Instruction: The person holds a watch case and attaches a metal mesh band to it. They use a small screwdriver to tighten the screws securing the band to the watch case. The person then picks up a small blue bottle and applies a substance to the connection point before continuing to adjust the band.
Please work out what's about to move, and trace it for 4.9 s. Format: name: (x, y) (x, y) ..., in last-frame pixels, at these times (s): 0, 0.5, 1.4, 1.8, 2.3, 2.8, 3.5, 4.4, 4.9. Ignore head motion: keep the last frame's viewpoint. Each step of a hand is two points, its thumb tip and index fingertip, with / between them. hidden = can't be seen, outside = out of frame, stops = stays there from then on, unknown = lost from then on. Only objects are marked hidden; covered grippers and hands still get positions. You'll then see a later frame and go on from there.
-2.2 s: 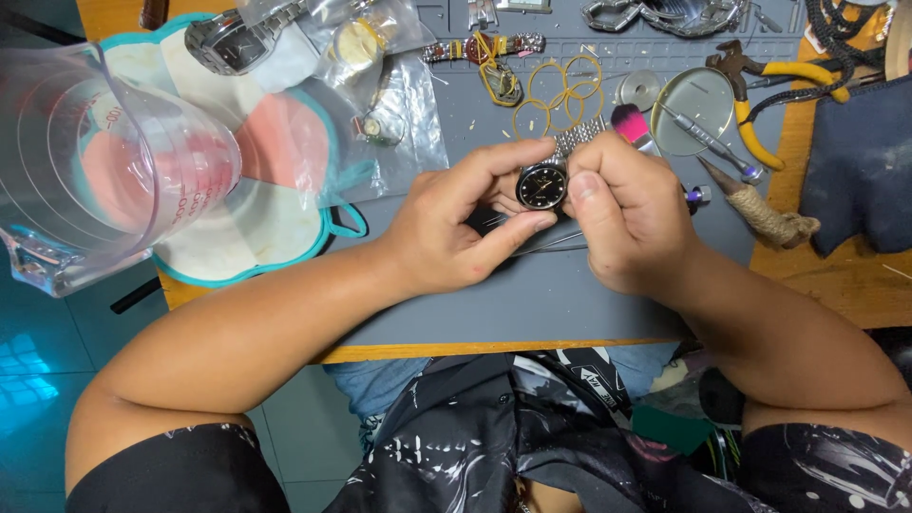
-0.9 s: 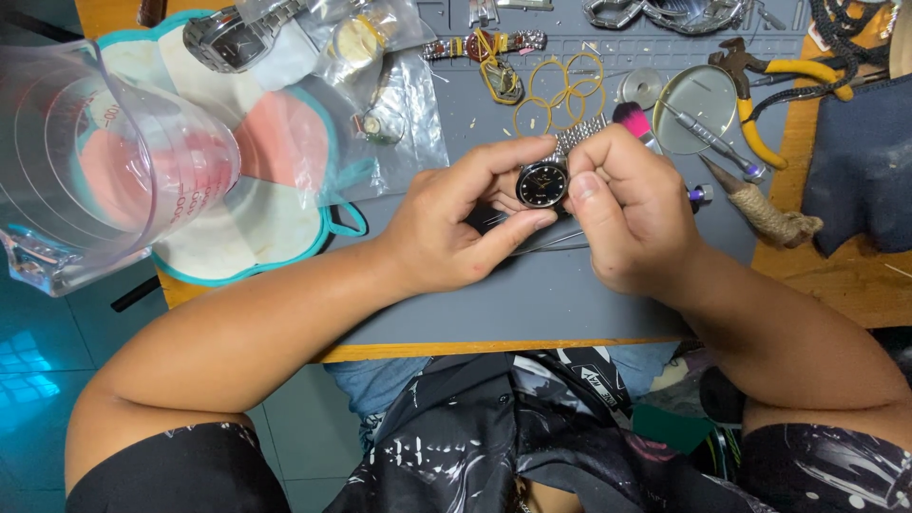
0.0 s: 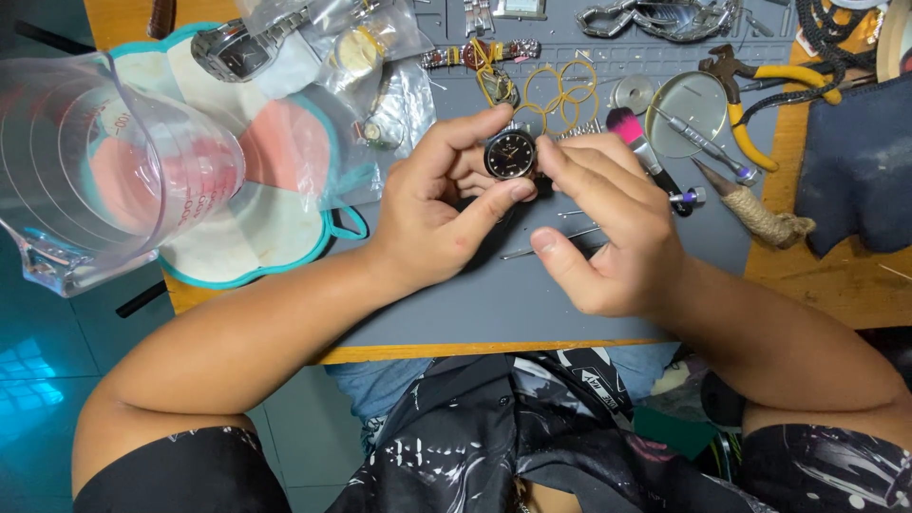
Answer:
round watch case with black dial: (510, 154) (508, 145) (444, 154) (470, 133) (473, 133) (470, 159) (499, 167) (506, 184) (504, 194)
silver metal mesh watch band: (577, 133) (577, 133) (577, 133) (548, 149) (598, 148) (642, 131) (604, 143) (567, 194) (564, 203)
left hand: (519, 193)/(501, 115) (498, 159)/(511, 94) (416, 90)/(478, 135) (449, 110)/(510, 87) (488, 141)/(511, 122) (486, 158)/(511, 156) (512, 188)/(530, 137) (522, 198)/(537, 166) (524, 200)/(537, 141)
right hand: (539, 231)/(545, 148) (534, 467)/(493, 408) (588, 150)/(565, 122) (526, 172)/(537, 130) (578, 151)/(583, 144) (679, 105)/(620, 116) (597, 165)/(586, 117) (530, 202)/(550, 181) (523, 209)/(542, 188)

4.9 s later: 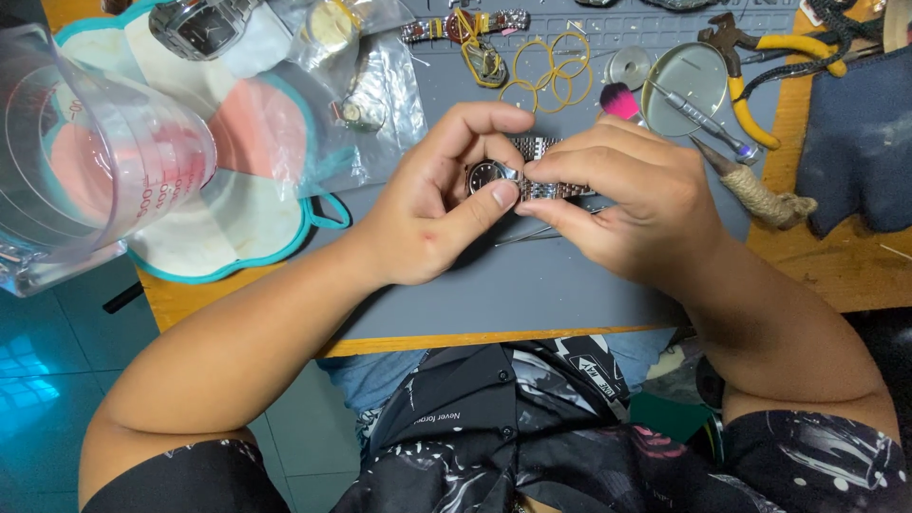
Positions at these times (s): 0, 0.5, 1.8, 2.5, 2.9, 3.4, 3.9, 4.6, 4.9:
round watch case with black dial: (492, 181) (500, 183) (456, 212) (466, 217) (455, 193) (456, 222) (458, 237) (461, 184) (501, 178)
silver metal mesh watch band: (556, 190) (548, 187) (554, 190) (568, 204) (543, 186) (542, 200) (545, 207) (558, 190) (571, 178)
left hand: (512, 188)/(526, 123) (517, 207)/(540, 147) (523, 198)/(522, 178) (522, 199)/(525, 193) (511, 189)/(527, 174) (518, 200)/(524, 198) (513, 206)/(526, 206) (512, 204)/(524, 162) (503, 179)/(539, 146)
right hand: (512, 197)/(532, 174) (527, 191)/(538, 178) (549, 189)/(546, 168) (537, 199)/(553, 198) (534, 195)/(554, 188) (570, 191)/(559, 195) (586, 197)/(557, 205) (539, 193)/(549, 174) (540, 189)/(557, 152)

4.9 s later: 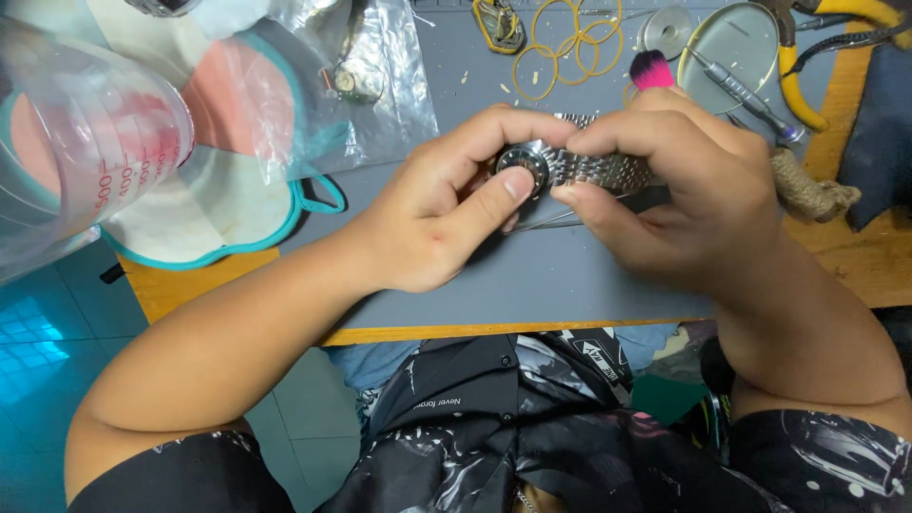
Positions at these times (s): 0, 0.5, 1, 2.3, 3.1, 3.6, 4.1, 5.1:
round watch case with black dial: (522, 171) (518, 162) (515, 165) (497, 168) (465, 114) (457, 99) (461, 104) (460, 93)
silver metal mesh watch band: (601, 171) (598, 166) (596, 165) (565, 179) (500, 120) (484, 106) (481, 114) (480, 100)
left hand: (524, 173)/(566, 133) (524, 165)/(559, 130) (526, 169)/(557, 98) (535, 175)/(548, 83) (485, 109)/(493, 42) (469, 94)/(477, 27) (466, 94)/(473, 34) (460, 92)/(475, 11)
right hand: (564, 182)/(586, 139) (563, 176)/(579, 143) (561, 180)/(577, 145) (538, 178)/(539, 159) (510, 204)/(516, 198) (560, 195)/(562, 174) (523, 215)/(525, 211) (481, 212)/(497, 200)

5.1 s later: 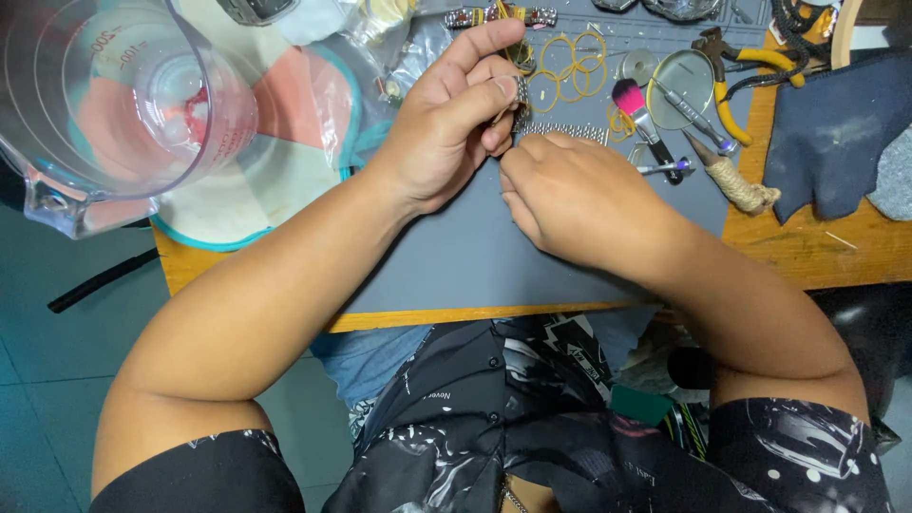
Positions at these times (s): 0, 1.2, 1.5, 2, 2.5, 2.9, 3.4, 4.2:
thin metal tweezers: (554, 203) (554, 203) (554, 203) (564, 208) (548, 222) (556, 221) stops
left hand: (511, 88)/(520, 33) (517, 80)/(539, 60) (520, 83)/(541, 60) (520, 89)/(542, 64) (521, 91)/(543, 70) (522, 92)/(541, 69) (517, 87)/(541, 60) (525, 92)/(547, 68)
right hand: (510, 192)/(522, 183) (576, 145)/(580, 133) (566, 180)/(572, 168) (575, 192)/(571, 186) (555, 208)/(562, 185) (554, 201)/(559, 185) (536, 139)/(546, 134) (530, 140)/(535, 125)

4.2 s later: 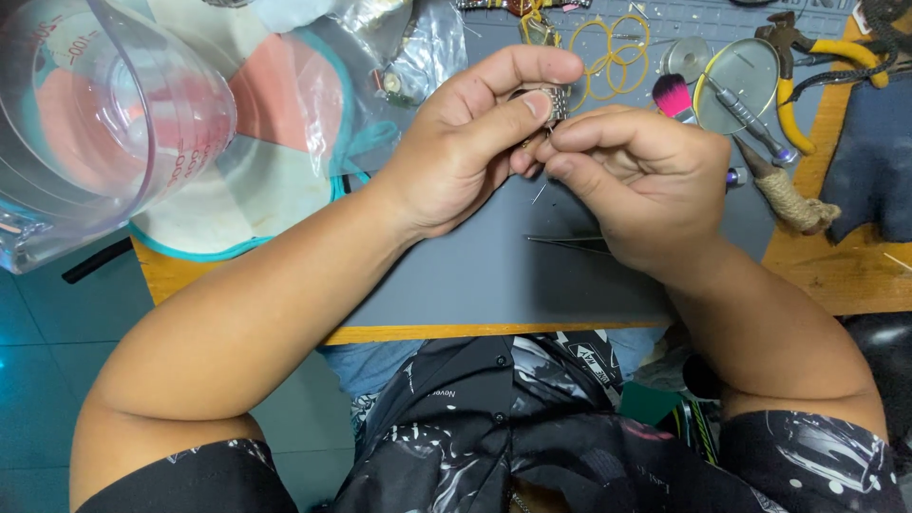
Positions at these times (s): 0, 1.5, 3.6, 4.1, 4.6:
round watch case with black dial: (542, 105) (532, 129) (529, 130) (531, 145) (528, 146)
silver metal mesh watch band: (559, 108) (601, 139) (568, 131) (567, 146) (565, 146)
left hand: (546, 104)/(575, 73) (562, 127)/(578, 64) (554, 154)/(558, 94) (559, 169)/(571, 118) (558, 168)/(570, 125)
right hand: (548, 162)/(555, 145) (548, 177)/(568, 101) unknown

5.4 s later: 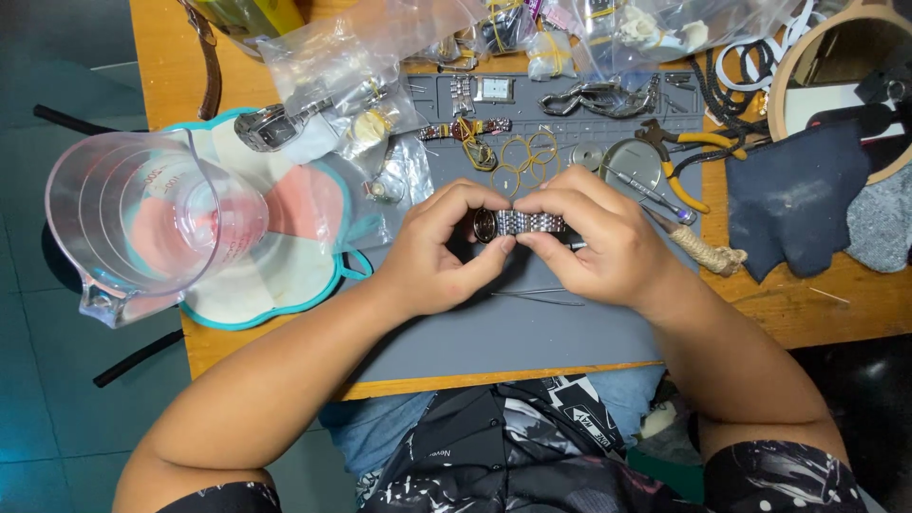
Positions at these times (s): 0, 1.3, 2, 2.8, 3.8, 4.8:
round watch case with black dial: (484, 225) (478, 224) (489, 234) (491, 230) (486, 234) (518, 279)
silver metal mesh watch band: (539, 224) (545, 229) (546, 230) (542, 234) (539, 227) (570, 288)
left hand: (510, 238)/(507, 206) (505, 222)/(515, 212) (510, 232)/(523, 218) (506, 233)/(520, 217) (511, 238)/(515, 223) (542, 282)/(549, 271)
right hand: (523, 233)/(518, 207) (532, 227)/(539, 235) (522, 231)/(522, 224) (522, 234)/(529, 233) (530, 227)/(531, 220) (688, 270)/(690, 246)

